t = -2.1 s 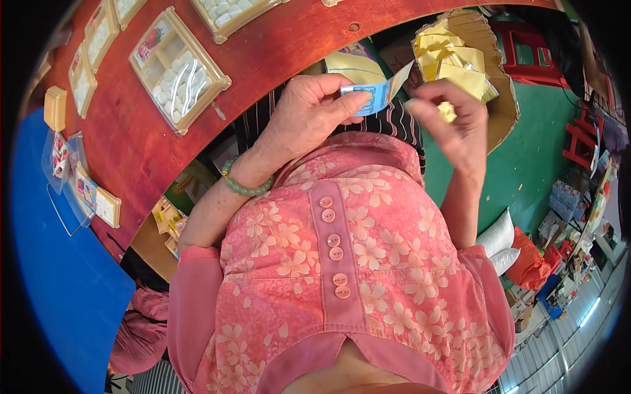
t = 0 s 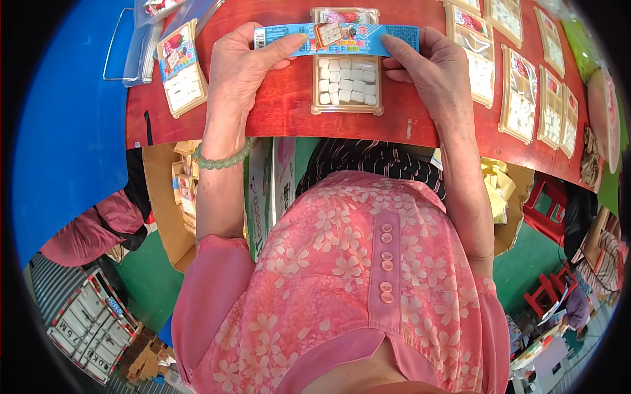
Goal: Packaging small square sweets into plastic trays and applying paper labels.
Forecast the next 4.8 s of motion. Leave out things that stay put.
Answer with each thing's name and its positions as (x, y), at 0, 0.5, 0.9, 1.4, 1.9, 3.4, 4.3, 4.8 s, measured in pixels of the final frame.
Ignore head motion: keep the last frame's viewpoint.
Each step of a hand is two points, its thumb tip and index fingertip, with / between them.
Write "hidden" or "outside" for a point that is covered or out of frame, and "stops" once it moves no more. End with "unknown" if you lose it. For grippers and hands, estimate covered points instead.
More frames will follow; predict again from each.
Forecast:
blue paper label: (337, 38) (341, 43) (343, 45) (348, 45) (338, 97) (349, 137) (376, 177) (378, 167)
plastic tray of white sweets: (346, 61) (346, 61) (346, 61) (349, 62) (340, 108) (352, 122) (382, 174) (375, 165)
left hand: (300, 38)/(289, 41) (308, 46)/(291, 52) (310, 48)/(290, 56) (318, 52)/(291, 52) (309, 97)/(274, 101) (322, 134)/(302, 141) (356, 164)/(333, 162) (354, 155)/(332, 156)
right hand: (387, 38)/(389, 40) (391, 43)/(396, 52) (390, 45)/(396, 53) (388, 46)/(397, 56) (390, 103)/(409, 117) (394, 141)/(401, 140) (401, 177)/(384, 175) (461, 179)/(462, 177)

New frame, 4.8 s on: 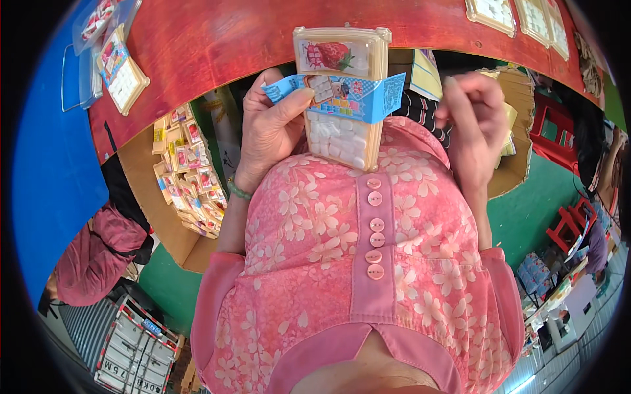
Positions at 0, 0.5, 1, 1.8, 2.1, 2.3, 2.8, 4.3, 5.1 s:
blue paper label: (340, 96) (342, 92) (354, 83) (341, 120) (341, 156) (335, 142) (296, 81) (345, 93) (127, 24)
plastic tray of white sweets: (342, 98) (350, 90) (360, 74) (392, 115) (378, 180) (380, 171) (377, 124) (372, 111) (136, 37)
left hand: (308, 90)/(283, 97) (316, 93)/(284, 102) (326, 88)/(297, 93) (332, 115)/(336, 107) (358, 147)/(353, 126) (354, 120)/(351, 114) (265, 137)/(242, 109) (334, 117)/(324, 76) (110, 44)/(100, 44)
right hand: (448, 88)/(449, 85) (380, 101)/(373, 93) (384, 81)/(364, 57) (400, 123)/(383, 103) (393, 162)/(378, 148) (388, 157)/(376, 147) (410, 132)/(380, 105) (356, 110)/(353, 79) (375, 125)/(373, 109)

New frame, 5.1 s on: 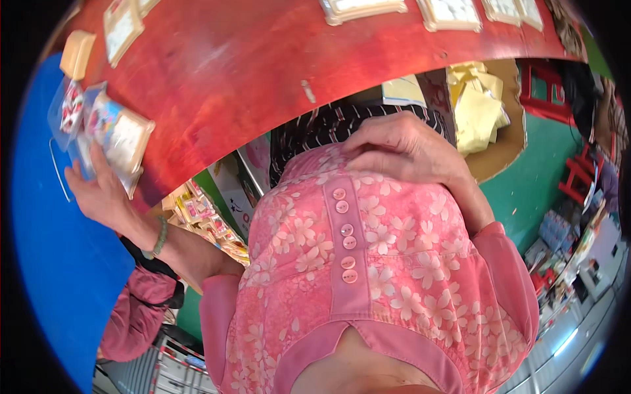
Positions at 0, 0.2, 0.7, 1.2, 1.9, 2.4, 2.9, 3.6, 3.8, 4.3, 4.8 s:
blue paper label: (103, 118) (115, 104) stops
plastic tray of white sweets: (116, 130) (125, 116) stops
yellow label backing sheet: (403, 91) (401, 86) (391, 83) (387, 84) (383, 92) (390, 91) (385, 91) (383, 97) (384, 98) (383, 102) (388, 102)
left hand: (94, 142)/(84, 142) (152, 165)/(128, 155) (373, 79)/(364, 76) (371, 63)/(363, 51) (360, 67)/(356, 62) (386, 63)/(375, 46) (370, 64)/(354, 69) (360, 71)/(358, 69) (362, 68)/(362, 67) (358, 73)/(352, 81) (374, 74)/(370, 77)
right hand: (357, 165)/(353, 149) (399, 111)/(403, 106) (384, 102)/(393, 77) (390, 84)/(387, 73) (393, 71)/(384, 62) (398, 69)/(396, 57) (397, 65)/(396, 60) (387, 75)/(375, 60) (379, 75)/(370, 64) (373, 77)/(369, 75) (380, 81)/(376, 75)

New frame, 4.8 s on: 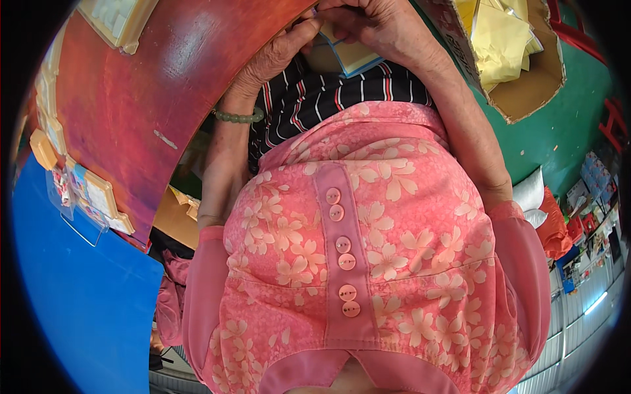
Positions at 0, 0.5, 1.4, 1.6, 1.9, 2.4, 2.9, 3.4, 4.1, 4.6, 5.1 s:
purple paper label: hidden hidden hidden hidden outside (561, 59) (448, 32) (381, 181) hidden hidden (95, 7)
yellow label backing sheet: (355, 51) (354, 50) (358, 46) (358, 39) (380, 23) (370, 28) stops
left hand: (321, 17)/(319, 22) (305, 36)/(317, 38) (316, 22)/(318, 30) (315, 22)/(314, 32) (318, 18)/(313, 33) (398, 63)/(370, 63) (425, 46)/(424, 59) (335, 172)/(337, 173) (73, 46)/(83, 47) (78, 26)/(84, 33) (62, 61)/(73, 58)
right hand: (338, 22)/(328, 16) (334, 17)/(325, 18) (338, 3)/(323, 2) (358, 1)/(352, 4) (467, 11)/(457, 12) (603, 130)/(601, 115) (427, 77)/(431, 70) (479, 70)/(467, 15) unknown

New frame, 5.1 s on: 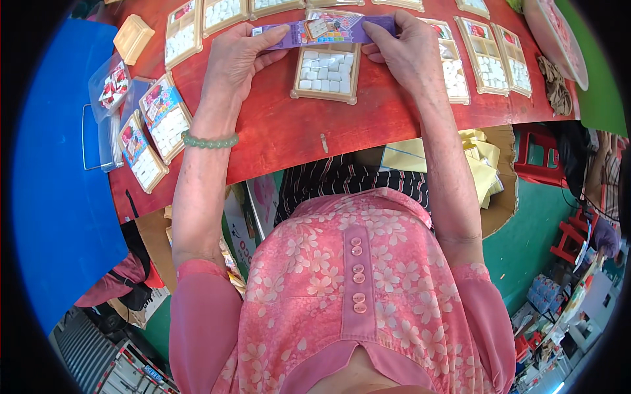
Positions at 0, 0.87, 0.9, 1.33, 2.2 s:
plastic tray of white sweets: (328, 56) (328, 56) (328, 56) (339, 61) (340, 67)
purple paper label: (325, 31) (338, 40) (338, 40) (343, 41) (342, 45)
left hand: (281, 25)/(275, 31) (300, 28)/(292, 28) (301, 28)/(292, 28) (312, 32)/(294, 34) (319, 38)/(293, 39)
right hand: (367, 23)/(372, 29) (380, 44)/(385, 47) (380, 44)/(385, 47) (384, 48)/(395, 50) (391, 62)/(380, 19)

